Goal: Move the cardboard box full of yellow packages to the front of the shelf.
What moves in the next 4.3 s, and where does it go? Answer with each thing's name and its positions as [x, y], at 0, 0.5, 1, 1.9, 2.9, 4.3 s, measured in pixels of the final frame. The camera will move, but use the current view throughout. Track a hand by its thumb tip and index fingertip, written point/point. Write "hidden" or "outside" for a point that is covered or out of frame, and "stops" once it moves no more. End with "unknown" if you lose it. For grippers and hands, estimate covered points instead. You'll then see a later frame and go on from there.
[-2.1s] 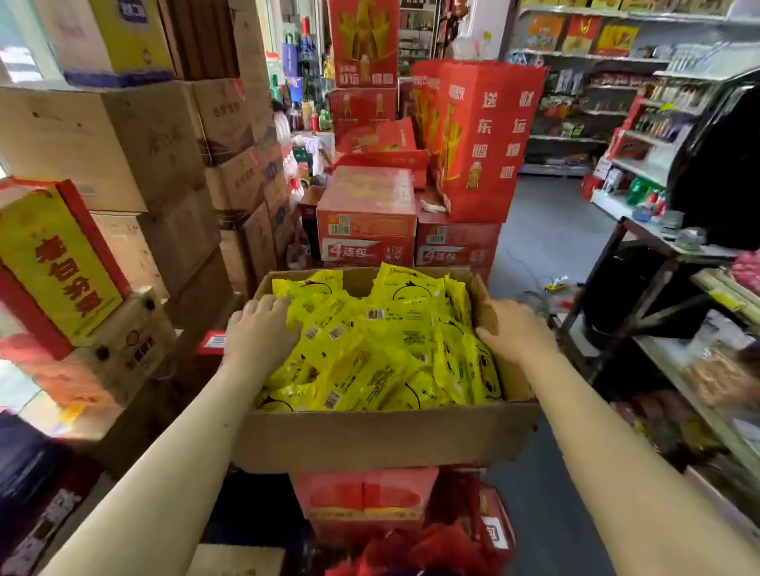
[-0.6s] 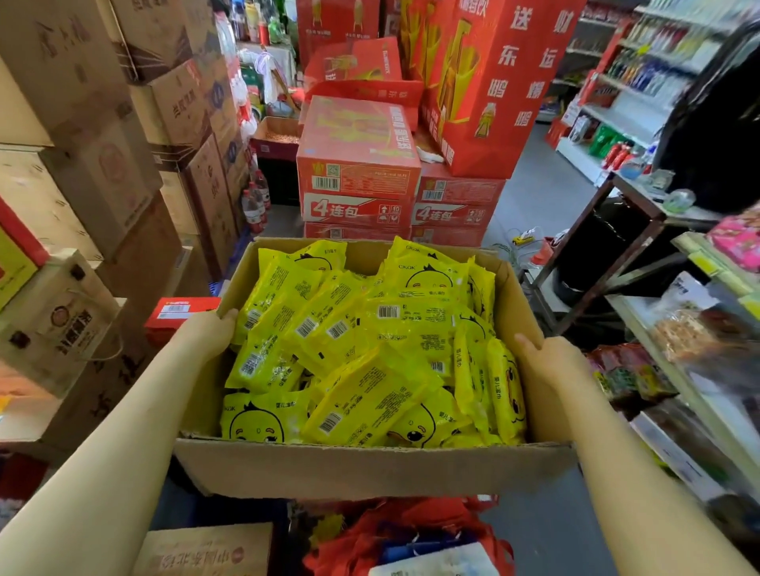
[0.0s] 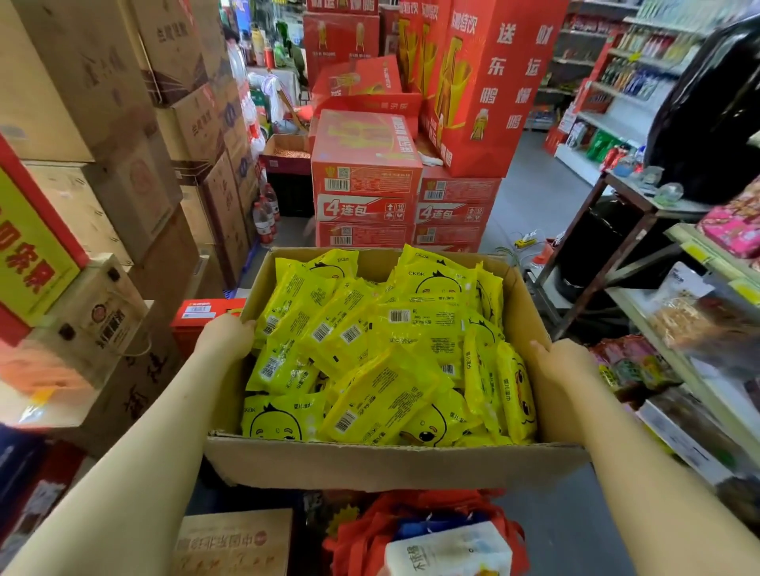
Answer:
open cardboard box: [386, 368] [413, 530] outside outside hidden hidden
left hand: [249, 319]/[232, 336] [201, 521]/[178, 545] outside outside unknown
right hand: [536, 341]/[552, 361] [589, 463]/[603, 476] outside unknown

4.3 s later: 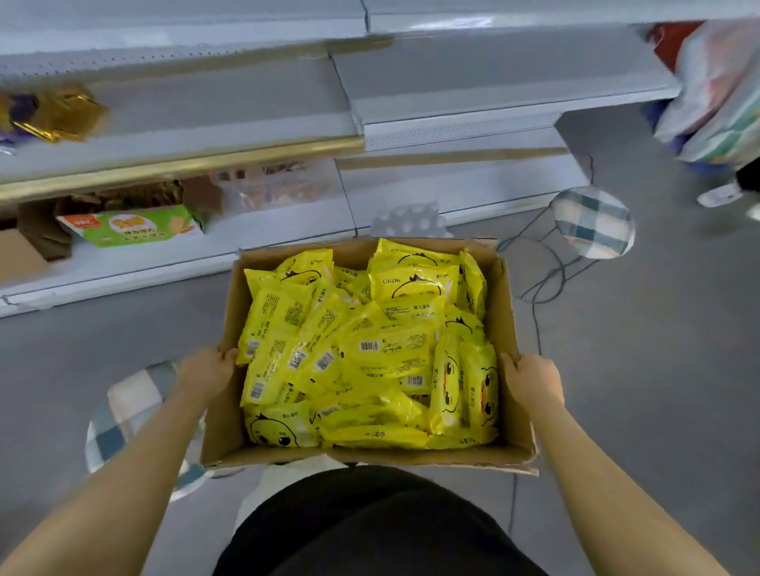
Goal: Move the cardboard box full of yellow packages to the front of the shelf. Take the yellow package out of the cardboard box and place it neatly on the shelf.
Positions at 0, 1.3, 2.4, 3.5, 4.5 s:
open cardboard box: [368, 354] [445, 240] [445, 222] stops
yellow duck-print package: [387, 352] [387, 352] [387, 352] [466, 208] [464, 221]
left hand: [231, 350]/[220, 374] [367, 243]/[369, 253] [395, 233]/[365, 236] [454, 200]/[434, 209] [450, 213]/[445, 223]
right hand: [507, 353]/[516, 380] [526, 214]/[535, 226] [517, 211]/[537, 201] [480, 192]/[481, 194] [474, 202]/[474, 195]

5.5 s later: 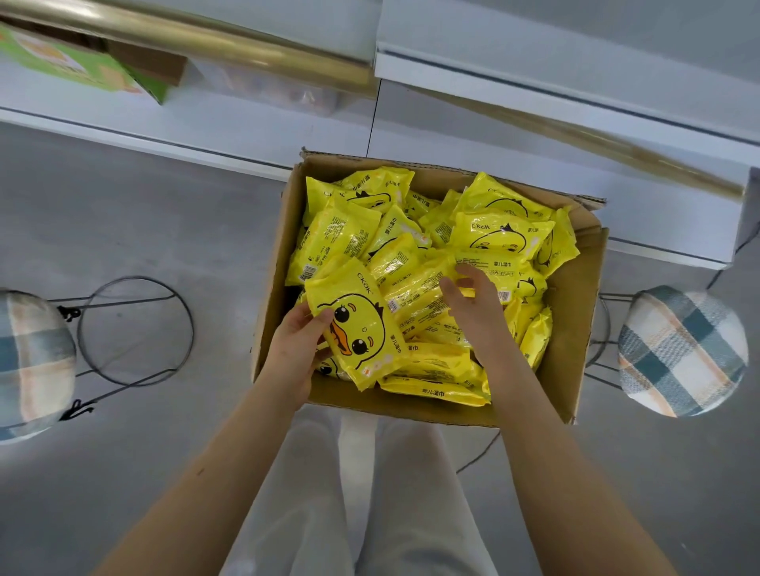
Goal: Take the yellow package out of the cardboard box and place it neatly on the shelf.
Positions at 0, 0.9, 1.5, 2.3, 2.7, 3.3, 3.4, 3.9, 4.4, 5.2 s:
yellow duck-print package: [354, 323] [346, 322] [330, 333] [420, 306] outside outside outside hidden outside outside
yellow duck-print package: [418, 291] [376, 304] [365, 340] [612, 401] outside hidden hidden hidden outside outside
left hand: [330, 311]/[333, 300] [319, 318]/[313, 304] [324, 324]/[311, 321] [409, 296]/[344, 267] outside unknown
right hand: [441, 277]/[453, 263] [394, 305]/[413, 300] [362, 342]/[411, 287] [623, 375]/[642, 349] outside unknown

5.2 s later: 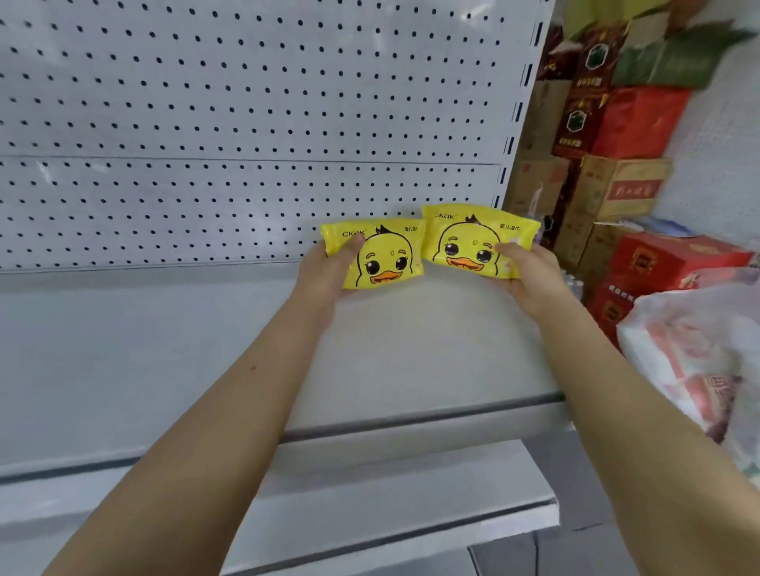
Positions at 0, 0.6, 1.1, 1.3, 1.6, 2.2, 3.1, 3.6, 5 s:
yellow duck-print package: [375, 253] [406, 236] [403, 246] [402, 247] [404, 248] [449, 236] [457, 239] [468, 240] hidden
yellow duck-print package: [476, 242] [470, 229] [456, 235] [456, 235] [457, 234] [452, 226] [445, 213] [445, 213] hidden
left hand: [362, 233]/[363, 236] [389, 214]/[388, 216] [383, 227]/[385, 229] [384, 227]/[385, 229] [387, 226]/[387, 229] [415, 229]/[406, 226] [402, 234]/[391, 231] [307, 259]/[295, 232] unknown
right hand: [493, 248]/[496, 241] [485, 224]/[484, 216] [474, 233]/[493, 222] [475, 225]/[472, 223] [467, 217]/[460, 227] [464, 230]/[468, 224] [446, 243]/[479, 227] [368, 255]/[364, 231] unknown

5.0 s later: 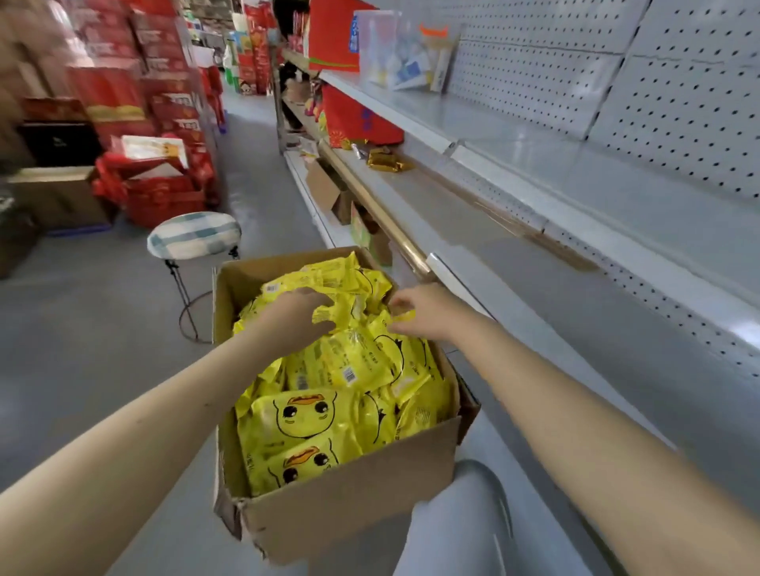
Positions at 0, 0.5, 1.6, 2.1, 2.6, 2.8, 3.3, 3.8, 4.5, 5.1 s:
yellow duck-print package: [299, 418] [299, 418] [308, 406] [314, 396] [308, 400] [305, 399] [349, 341] [595, 293] hidden hidden
yellow duck-print package: [404, 354] [404, 354] [394, 338] [407, 354] [405, 356] [403, 351] [446, 301] outside hidden hidden
left hand: [335, 322]/[332, 300] [335, 396]/[329, 381] [335, 379]/[329, 361] [302, 375]/[299, 351] [325, 372]/[321, 332] [323, 371]/[314, 352] [356, 308]/[350, 300] [574, 229]/[567, 224] unknown
right hand: [387, 326]/[390, 304] [395, 365]/[400, 335] [412, 339]/[417, 324] [421, 343]/[426, 324] [416, 357]/[425, 327] [416, 349]/[422, 324] [469, 280]/[450, 264] outside unknown

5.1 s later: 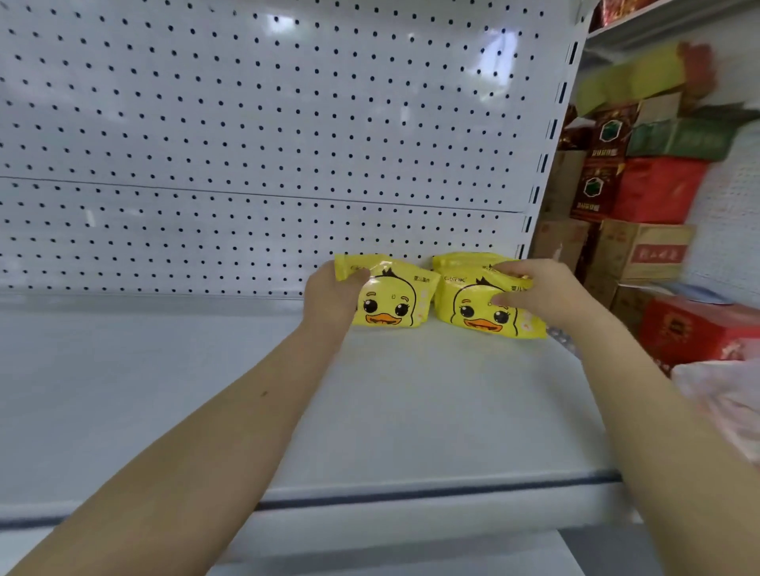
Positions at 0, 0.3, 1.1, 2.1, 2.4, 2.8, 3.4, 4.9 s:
yellow duck-print package: [387, 292] [382, 295] [384, 296] [370, 291] [380, 284] [425, 291] [505, 301] [490, 294]
yellow duck-print package: [489, 303] [483, 304] [497, 296] [489, 292] [522, 276] [522, 276] [522, 276] hidden
left hand: [365, 270]/[368, 272] [361, 274]/[361, 271] [362, 274]/[362, 271] [349, 265]/[350, 265] [356, 260]/[357, 257] [401, 267]/[395, 253] [478, 276]/[489, 263] [477, 301]/[457, 254]
right hand: [491, 302]/[492, 269] [492, 303]/[504, 265] [496, 297]/[559, 269] [461, 266]/[476, 263] [433, 280]/[441, 267] [448, 288]/[453, 279] [536, 290]/[551, 273] [498, 306]/[503, 261]

